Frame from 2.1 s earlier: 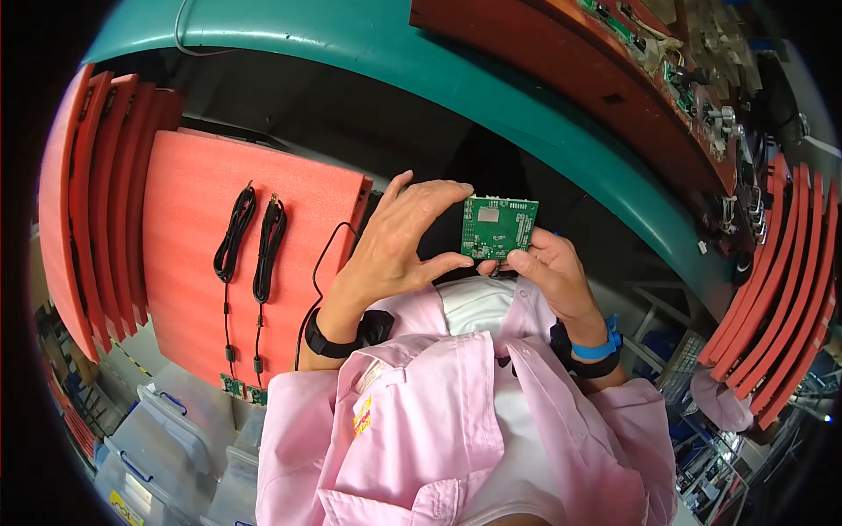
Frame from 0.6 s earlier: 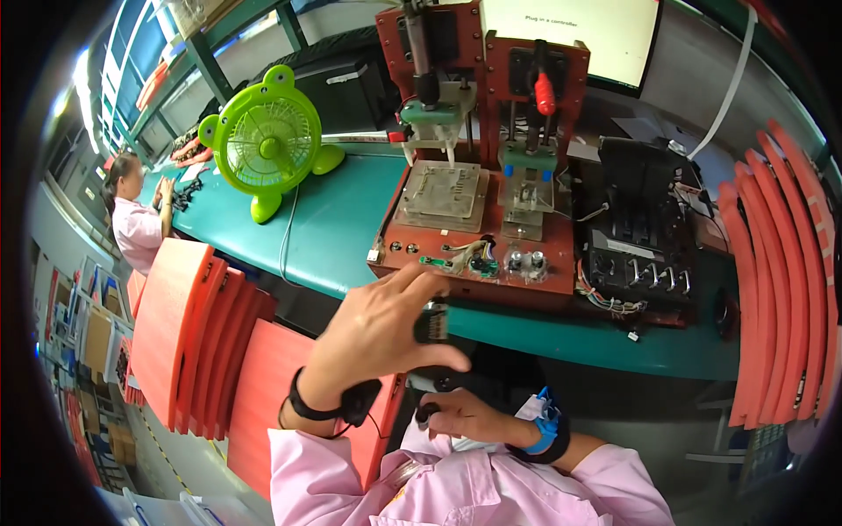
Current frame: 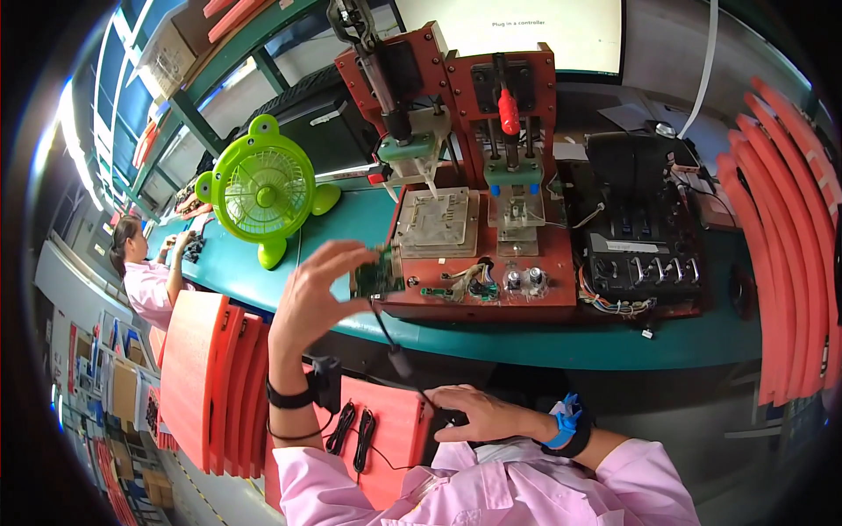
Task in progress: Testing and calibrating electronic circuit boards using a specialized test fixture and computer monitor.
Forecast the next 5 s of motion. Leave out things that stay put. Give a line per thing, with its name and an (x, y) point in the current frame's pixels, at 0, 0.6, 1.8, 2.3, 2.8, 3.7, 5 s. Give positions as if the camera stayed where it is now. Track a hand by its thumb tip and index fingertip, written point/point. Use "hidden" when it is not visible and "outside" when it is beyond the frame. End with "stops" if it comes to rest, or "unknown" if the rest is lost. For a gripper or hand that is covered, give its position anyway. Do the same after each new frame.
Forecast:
green circuit board: (378, 275) (431, 217) (426, 210) (425, 214) (426, 222) stops
bundled black USB cable: (449, 417) (435, 398) (423, 411) (421, 415) (474, 407) (421, 416) (407, 391)
large red-handled clamp lever: hidden hidden outside outside (287, 33) hidden hidden
left hand: (366, 305)/(374, 248) (409, 245)/(433, 208) (401, 237)/(429, 204) (403, 241)/(429, 214) (263, 10)/(290, 13) (330, 395)/(342, 394) (360, 394)/(357, 381)
right hand: (434, 435)/(422, 400) (429, 398)/(408, 369) (416, 382)/(392, 368) (412, 387)/(389, 373) (461, 422)/(467, 410) (449, 383)/(437, 398) (439, 377)/(427, 387)

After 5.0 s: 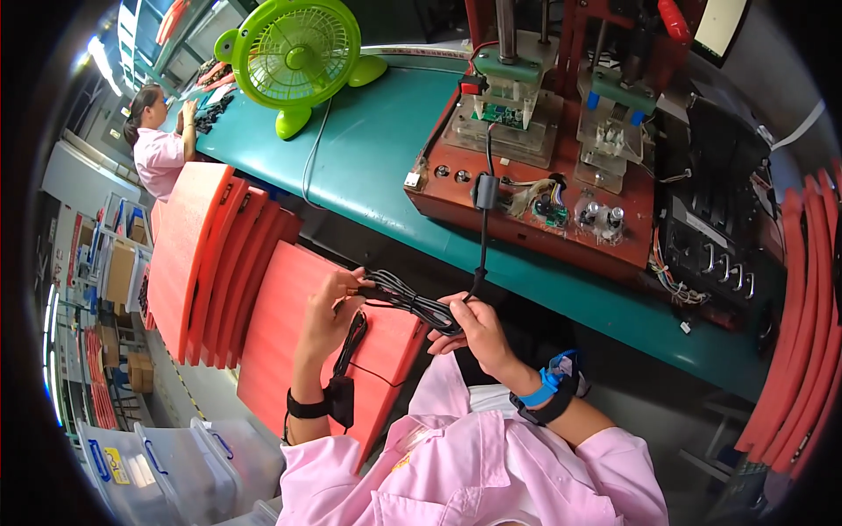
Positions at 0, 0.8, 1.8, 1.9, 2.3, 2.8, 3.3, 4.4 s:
bundled black USB cable: (414, 302) (415, 298) (467, 306) (455, 305) (458, 310) (423, 328) stops
left hand: (362, 296)/(361, 281) (397, 231)/(393, 222) (437, 163)/(429, 159) (432, 162)/(426, 158) (431, 171)/(434, 164) (417, 153)/(411, 157) (415, 152)/(408, 150) (439, 210)/(456, 162)
right hand: (458, 297)/(439, 304) (447, 322)/(435, 332) (473, 345)/(491, 337) (462, 351)/(484, 339) (477, 316)/(496, 309) (429, 171)/(438, 168) (435, 172)/(444, 167) (483, 253)/(479, 215)

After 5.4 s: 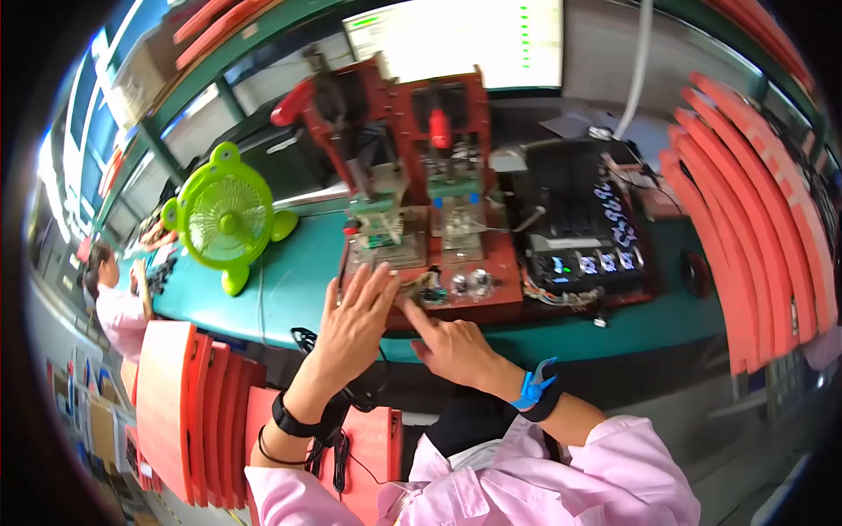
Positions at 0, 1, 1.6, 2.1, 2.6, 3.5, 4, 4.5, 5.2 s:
left hand: (385, 323)/(399, 289) (391, 282)/(393, 265) (412, 292)/(410, 266) (409, 309)/(408, 270) (414, 316)/(408, 270) (467, 334)/(461, 272) (470, 315)/(466, 249) (475, 332)/(479, 264) (477, 369)/(473, 352)
right hand: (422, 343)/(415, 296) (454, 333)/(460, 334) (433, 327)/(433, 306) (438, 325)/(436, 287) (436, 326)/(430, 288) (465, 366)/(459, 354) (456, 363)/(455, 351) (460, 369)/(455, 354) (498, 340)/(499, 333)

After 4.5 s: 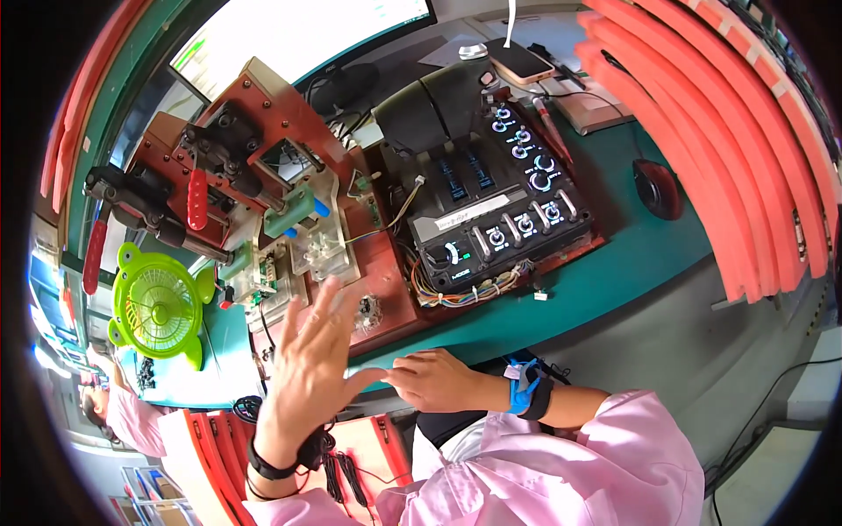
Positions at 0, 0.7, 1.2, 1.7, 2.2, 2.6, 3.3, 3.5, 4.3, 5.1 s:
left hand: (381, 368)/(355, 293) (416, 384)/(405, 369) (459, 354)/(449, 354) (461, 353)/(445, 362) (462, 351)/(445, 364) (468, 355)/(449, 366) (471, 349)/(452, 358) (483, 343)/(463, 349) (479, 334)/(463, 342) (467, 352)/(451, 362)
right hand: (400, 388)/(388, 375) (417, 360)/(415, 353) (385, 307)/(375, 299) (383, 271)/(391, 257) (462, 246)/(467, 233) (466, 246)/(466, 245) (482, 241)/(472, 238) (532, 215)/(519, 195) unknown

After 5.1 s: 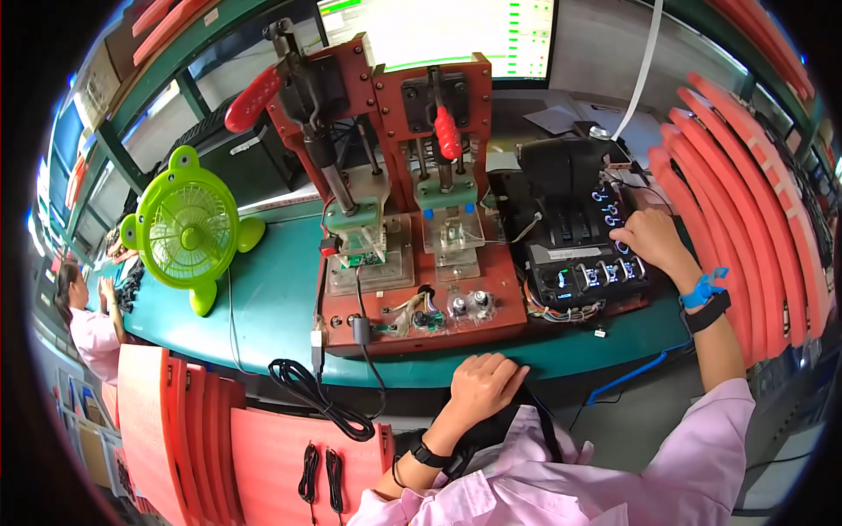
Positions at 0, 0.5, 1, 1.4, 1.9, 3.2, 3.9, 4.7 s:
black throttle handle: (563, 164) (563, 164) (563, 164) (563, 164) (563, 164) (575, 142) (559, 165) (559, 165)
right hand: (621, 235)/(635, 241) (626, 232)/(632, 228) (624, 230)/(622, 224) (614, 218)/(606, 205) (605, 204)/(599, 199) (563, 124)/(566, 121) (594, 183)/(595, 181) (594, 190)/(591, 185)

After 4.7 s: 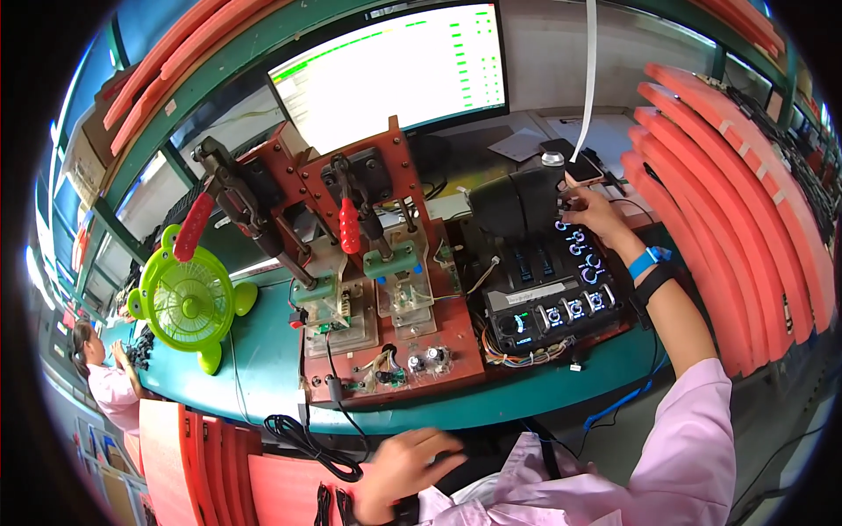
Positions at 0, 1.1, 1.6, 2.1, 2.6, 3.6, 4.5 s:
left hand: (455, 453)/(447, 447) (170, 161)/(190, 225) (269, 191)/(239, 227) (146, 174)/(170, 225) (167, 169)/(196, 219) (278, 198)/(266, 210) (292, 241)/(281, 228)
right hand: (562, 216)/(560, 211) (561, 212)/(555, 206) (562, 207)/(559, 202) (567, 214)/(562, 207) (572, 218)/(562, 204) (575, 175)/(575, 171) (469, 185)/(479, 181)

